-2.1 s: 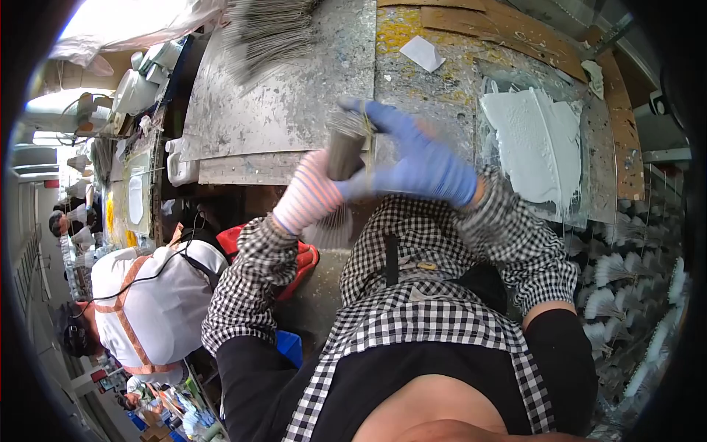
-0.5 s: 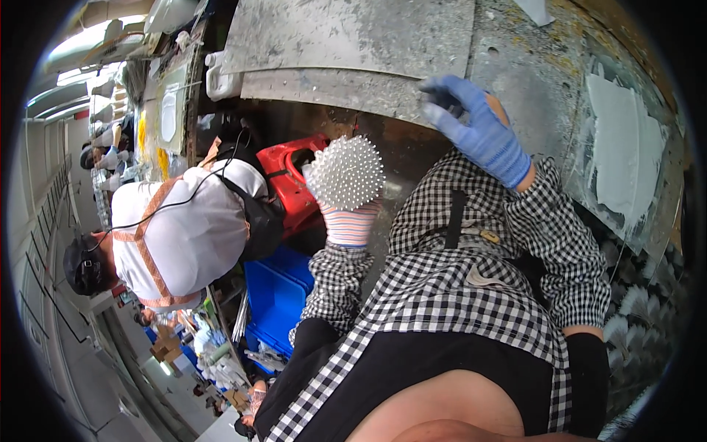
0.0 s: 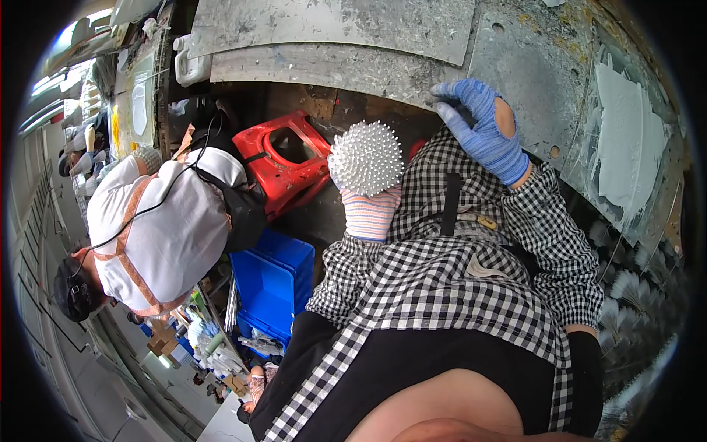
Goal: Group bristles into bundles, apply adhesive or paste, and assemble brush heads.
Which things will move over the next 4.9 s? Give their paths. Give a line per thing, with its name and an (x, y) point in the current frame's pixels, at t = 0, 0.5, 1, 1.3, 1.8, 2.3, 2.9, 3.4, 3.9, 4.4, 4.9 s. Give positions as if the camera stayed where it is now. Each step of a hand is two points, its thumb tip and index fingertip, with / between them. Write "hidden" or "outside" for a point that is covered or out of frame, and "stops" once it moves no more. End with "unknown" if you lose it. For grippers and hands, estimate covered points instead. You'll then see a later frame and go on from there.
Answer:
bristle bundle with yellow rubber band: (365, 160) (364, 162) (377, 163) (400, 148) (422, 127) (441, 77) (453, 57) (440, 42) (441, 52) (364, 72) (308, 136)
left hand: (346, 162)/(360, 140) (338, 159)/(354, 130) (343, 133)/(367, 109) (391, 123)/(402, 106) (421, 144)/(425, 89) (481, 129)/(456, 25) (473, 100)/(470, 27) (464, 85)/(443, 18) (490, 74)/outside (406, 68)/(343, 9) (262, 128)/(282, 87)
right hand: (445, 107)/(440, 91) (444, 104)/(441, 88) (400, 145)/(388, 127) (414, 155)/(406, 119) (464, 145)/(452, 129) (485, 125)/(485, 107) (507, 117)/(519, 106) (493, 100)/(505, 81) (520, 117)/(512, 89) (496, 123)/(493, 104) (523, 82)/(515, 71)

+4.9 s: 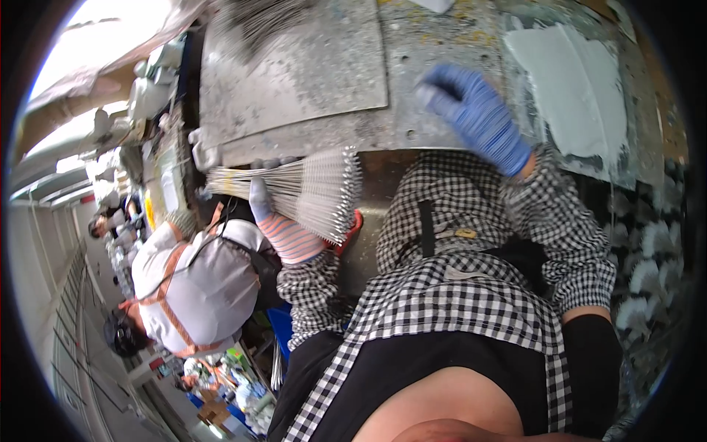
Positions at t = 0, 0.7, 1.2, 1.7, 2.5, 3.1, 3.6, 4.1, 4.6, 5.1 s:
bristle bundle with yellow rubber band: (287, 190) (336, 209) (345, 205) (354, 179) outside (221, 4) outside outside outside hidden
left hand: (254, 189)/(264, 160) (324, 221)/(336, 200) (323, 221)/(340, 202) (390, 193)/(390, 164) outside outside outside unknown
right hand: (423, 94)/(422, 88) (427, 127)/(430, 120) (442, 129)/(431, 122) (445, 100)/(445, 111) outside outside outside unknown

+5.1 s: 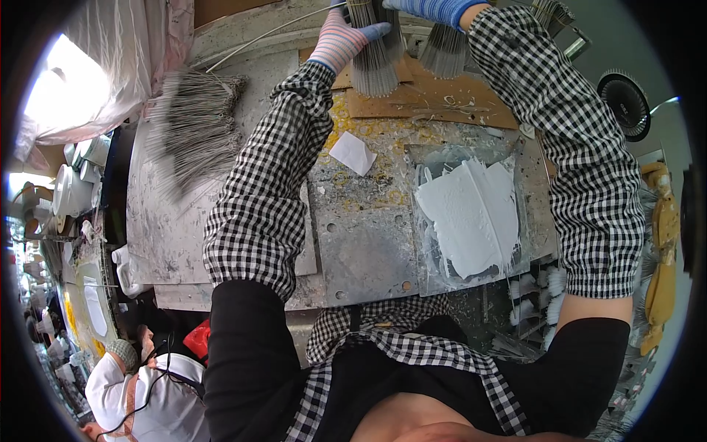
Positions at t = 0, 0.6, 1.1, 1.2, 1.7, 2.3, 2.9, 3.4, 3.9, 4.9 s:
bristle bundle with yellow rubber band: (369, 39) (360, 41) (352, 39) (358, 39) (364, 29) (365, 37) stops
loose gray bristle bundle: hidden hidden hidden hidden hidden hidden (203, 165) (207, 240) (207, 209) hidden
left hand: (387, 27)/outside (382, 35)/(361, 14) (366, 32)/(349, 14) (367, 30)/(351, 12) (384, 26)/(367, 4) (293, 150)/(279, 94) (198, 180)/(198, 152) (210, 242)/(208, 223) (230, 250)/(225, 220) (389, 260)/(382, 228)
right hand: outside (392, 6)/outside (390, 3)/outside (393, 3)/outside outside (312, 90)/(281, 69) (211, 134)/(207, 131) (213, 193)/(209, 190) (225, 209)/(216, 147) (336, 308)/(302, 246)

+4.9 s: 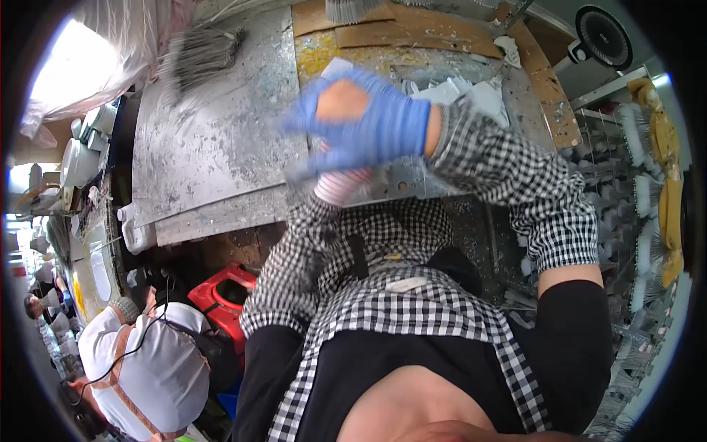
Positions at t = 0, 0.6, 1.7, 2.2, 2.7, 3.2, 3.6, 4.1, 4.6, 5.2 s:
loose gray bristle bundle: hidden (379, 182) (355, 195) (348, 196) (496, 107) (355, 186) (365, 196) (369, 210) (362, 227) (350, 152)
left hand: (377, 147)/(366, 113) (362, 188)/(347, 133) (372, 243)/(364, 231) (289, 256)/(290, 248) (271, 265)/(273, 269) (375, 230)/(381, 215) (374, 230)/(381, 226) (406, 265)/(399, 244) (398, 238)/(364, 151) (387, 134)/(367, 100)
right hand: (322, 179)/(290, 126) (356, 189)/(352, 154) (370, 244)/(365, 225) (435, 228)/(433, 213) (456, 156)/(452, 149) (365, 244)/(358, 223) (375, 253)/(368, 237) (382, 261)/(375, 247) (390, 285)/(362, 246) (340, 178)/(345, 146)

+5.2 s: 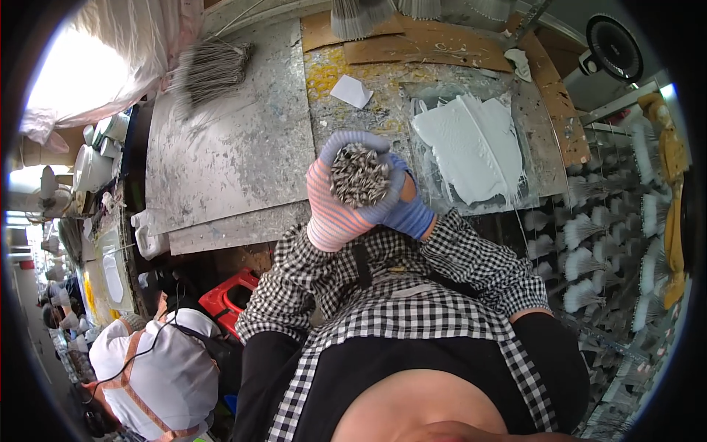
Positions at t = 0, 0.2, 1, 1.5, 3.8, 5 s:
loose gray bristle bundle: (359, 177) (356, 145) (366, 169) (372, 186) (374, 221) (370, 243)
left hand: (395, 165)/(374, 131) (390, 150)/(375, 127) (404, 176)/(400, 133) (344, 154)/(357, 129) (391, 262)/(395, 254) (406, 257)/(396, 195)
right hand: (350, 198)/(355, 167) (347, 195)/(352, 157) (295, 202)/(270, 149) (284, 213)/(231, 186) (385, 277)/(380, 267) (393, 289)/(378, 228)

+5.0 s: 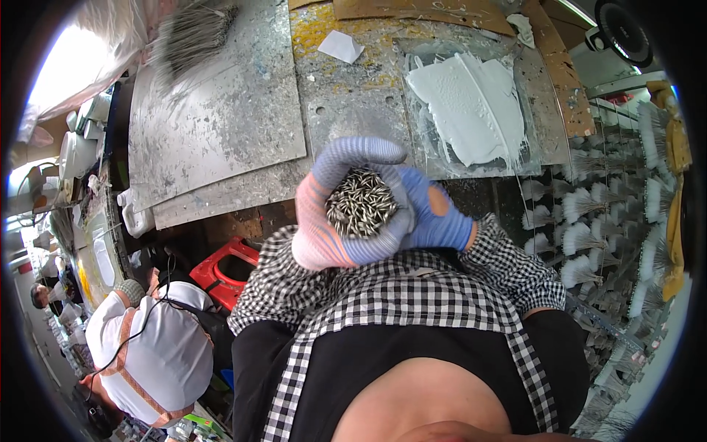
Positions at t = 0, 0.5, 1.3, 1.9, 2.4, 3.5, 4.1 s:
loose gray bristle bundle: (361, 203) (347, 87) (417, 114) (442, 96) (459, 84) (456, 89) (455, 89)
left hand: (402, 219)/(390, 147) (383, 82)/(365, 54) (391, 113)/(397, 94) (466, 83)/(487, 61) (496, 65)/(500, 52) (488, 77)/(492, 65) (488, 72)/(492, 60)
right hand: (387, 253)/(370, 187) (333, 152)/(353, 110) (341, 128)/(344, 91) (400, 106)/(402, 90) (446, 88)/(454, 63) (440, 88)/(448, 62) (439, 83)/(448, 63)

